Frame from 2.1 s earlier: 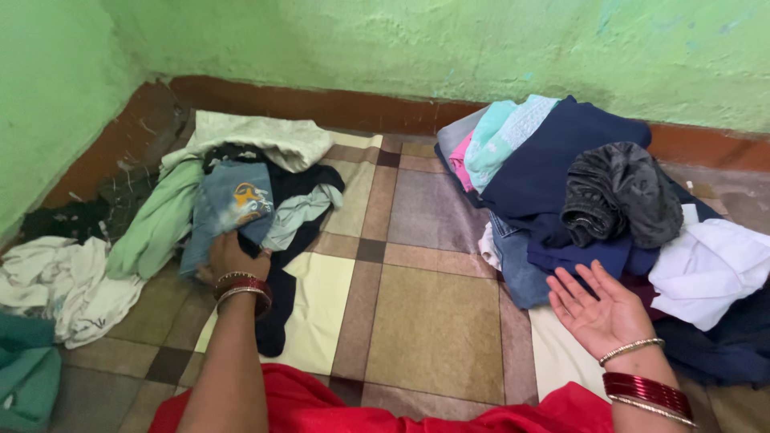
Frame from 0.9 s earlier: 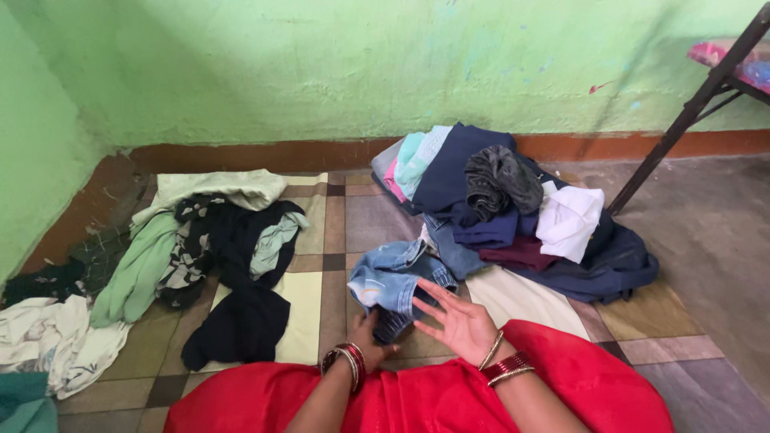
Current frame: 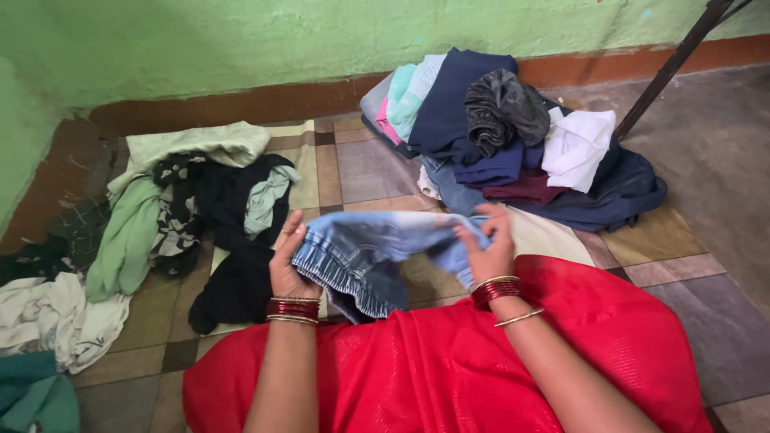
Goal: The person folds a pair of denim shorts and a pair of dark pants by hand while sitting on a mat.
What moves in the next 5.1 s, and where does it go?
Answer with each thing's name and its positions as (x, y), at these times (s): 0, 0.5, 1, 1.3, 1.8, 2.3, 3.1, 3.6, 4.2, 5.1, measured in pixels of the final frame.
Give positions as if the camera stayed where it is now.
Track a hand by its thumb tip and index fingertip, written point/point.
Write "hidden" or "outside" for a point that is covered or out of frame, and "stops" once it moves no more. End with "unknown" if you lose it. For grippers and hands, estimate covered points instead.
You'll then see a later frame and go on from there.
blue denim shorts: (385, 253) (410, 260) (416, 258) (426, 242) (423, 244) (412, 255) (359, 258) (386, 229) (391, 261) (420, 255)
left hand: (302, 228)/(300, 209) (383, 251)/(374, 222) (386, 252)/(381, 236) (434, 308)/(400, 247) (383, 263)/(383, 246) (374, 241)/(374, 221) (376, 172)/(370, 152) (366, 169)/(374, 138) (285, 219)/(332, 190) (313, 201)/(321, 180)
right hand: (457, 232)/(477, 210) (406, 279)/(425, 224) (430, 257)/(442, 225) (458, 235)/(474, 220) (450, 236)/(464, 210) (439, 235)/(451, 212) (496, 213)/(465, 163) (496, 168)/(500, 146) (492, 230)/(463, 219) (511, 217)/(521, 198)

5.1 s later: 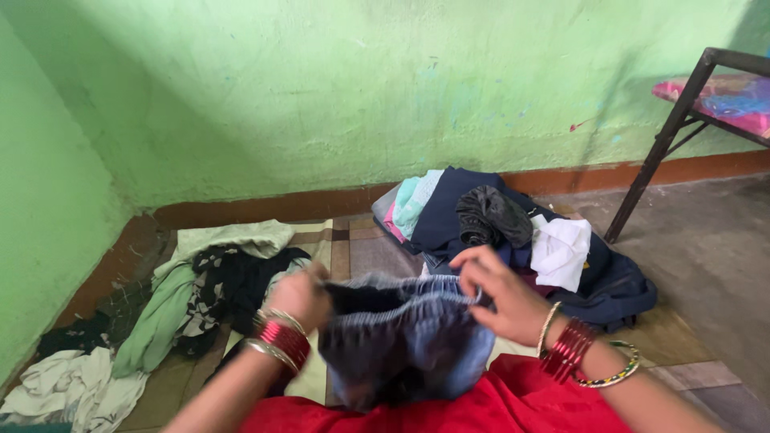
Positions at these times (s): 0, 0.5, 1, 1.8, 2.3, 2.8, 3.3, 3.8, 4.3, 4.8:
blue denim shorts: (403, 343) (406, 279) (395, 321) (378, 323) (388, 346) (380, 347) stops
left hand: (320, 295)/(328, 279) (340, 266)/(333, 227) (335, 261)/(324, 258) (366, 412)/(372, 379) (432, 425)/(431, 419) (422, 407)/(411, 359) (397, 364)/(374, 332) (376, 326)/(355, 304) (389, 320)/(383, 291) (383, 307)/(372, 282)
right hand: (470, 312)/(475, 296) (492, 244)/(486, 228) (454, 242)/(453, 227) (430, 394)/(419, 374) (460, 394)/(454, 383) (426, 411)/(426, 344) (427, 413)/(427, 346) (440, 404)/(427, 357) (429, 406)/(429, 382) (428, 408)/(428, 380)

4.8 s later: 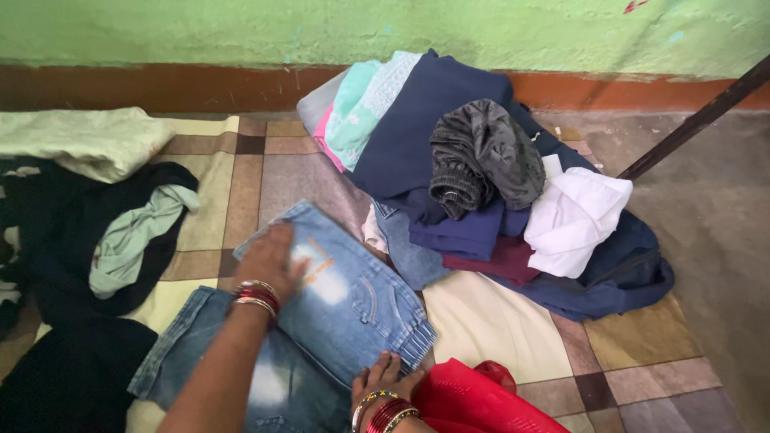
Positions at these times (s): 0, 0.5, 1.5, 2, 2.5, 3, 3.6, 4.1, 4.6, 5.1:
blue denim shorts: (301, 327) (301, 327) (301, 327) (301, 327) (311, 328) (307, 328) (311, 308) (321, 302) (324, 303) (302, 343)
left hand: (313, 262)/(297, 222) (293, 267)/(282, 227) (183, 352)/(160, 316) (192, 385)/(150, 349) (193, 367)/(161, 351) (152, 322)/(140, 324) (222, 190)/(226, 197) (282, 306)/(278, 266) (248, 293)/(255, 265) (296, 316)/(268, 280)
right hand: (362, 417)/(368, 367) (366, 418)/(367, 372) outside/(366, 363) outside/(312, 426) (345, 418)/(341, 407) (353, 429)/(349, 408) (405, 353)/(409, 317) (373, 415)/(342, 358) (376, 415)/(359, 359) (357, 373)/(342, 339)

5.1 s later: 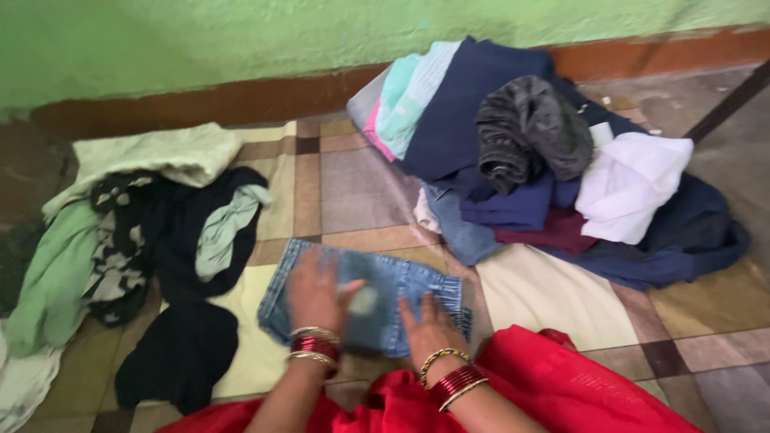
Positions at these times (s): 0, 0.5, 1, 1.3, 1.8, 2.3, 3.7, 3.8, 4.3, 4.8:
blue denim shorts: (365, 301) (365, 301) (365, 301) (365, 301) (365, 301) (354, 308) (353, 327) (351, 328) (344, 323) (373, 324)
left hand: (359, 283)/(333, 254) (338, 281)/(305, 248) (370, 297)/(345, 261) (402, 303)/(375, 267) (339, 280)/(315, 244) (423, 317)/(432, 262) (417, 356)/(422, 345) (411, 324)/(416, 311) (403, 290)/(395, 273) (344, 310)/(331, 287)
right hand: (416, 332)/(400, 305) (427, 343)/(427, 313) (426, 357)/(425, 321) (423, 360)/(422, 323) (425, 343)/(422, 325) (449, 318)/(442, 279) (408, 301)/(413, 290) (410, 295)/(408, 286) (406, 305)/(416, 285) (444, 295)/(458, 273)

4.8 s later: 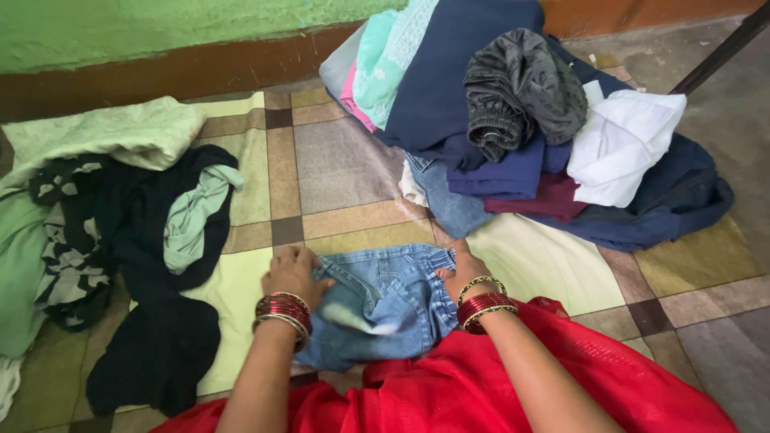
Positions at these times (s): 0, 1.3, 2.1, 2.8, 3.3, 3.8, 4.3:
blue denim shorts: (367, 304) (386, 290) (386, 290) (386, 290) (382, 286) (384, 287) (334, 296)
left hand: (336, 291)/(320, 268) (423, 302)/(403, 259) (360, 268)/(329, 237) (270, 299)/(252, 295) (324, 294)/(277, 288) (325, 292)/(308, 262) (292, 284)/(279, 254)
right hand: (440, 271)/(454, 247) (411, 299)/(421, 255) (418, 280)/(432, 242) (454, 311)/(454, 283) (463, 330)/(452, 302) (439, 336)/(404, 298) (428, 353)/(390, 312)

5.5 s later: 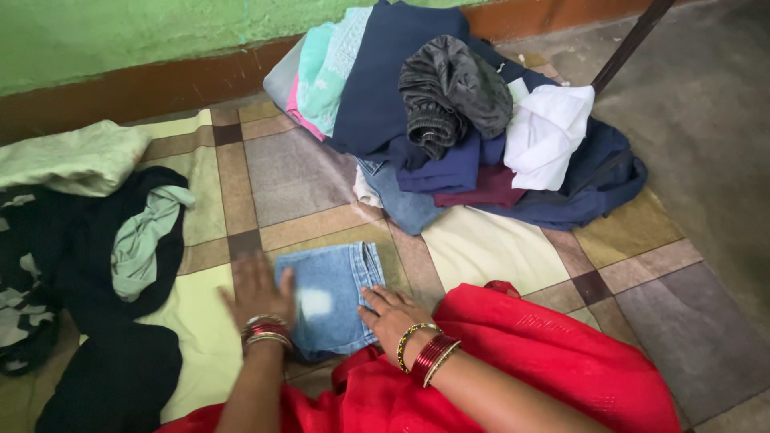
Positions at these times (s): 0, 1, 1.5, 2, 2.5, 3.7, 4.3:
blue denim shorts: (327, 298) (327, 298) (327, 298) (327, 298) (327, 298) (334, 306) (258, 304)
left hand: (296, 272)/(270, 254) (374, 281)/(356, 248) (316, 279)/(291, 251) (279, 278)/(246, 256) (299, 288)/(267, 269) (311, 308)/(292, 310) (309, 276)/(285, 257)
right hand: (384, 336)/(362, 307) (393, 350)/(380, 324) (371, 326)/(364, 311) (385, 322)/(363, 307) (393, 326)/(364, 310) (388, 338)/(369, 311) (377, 319)/(363, 290)

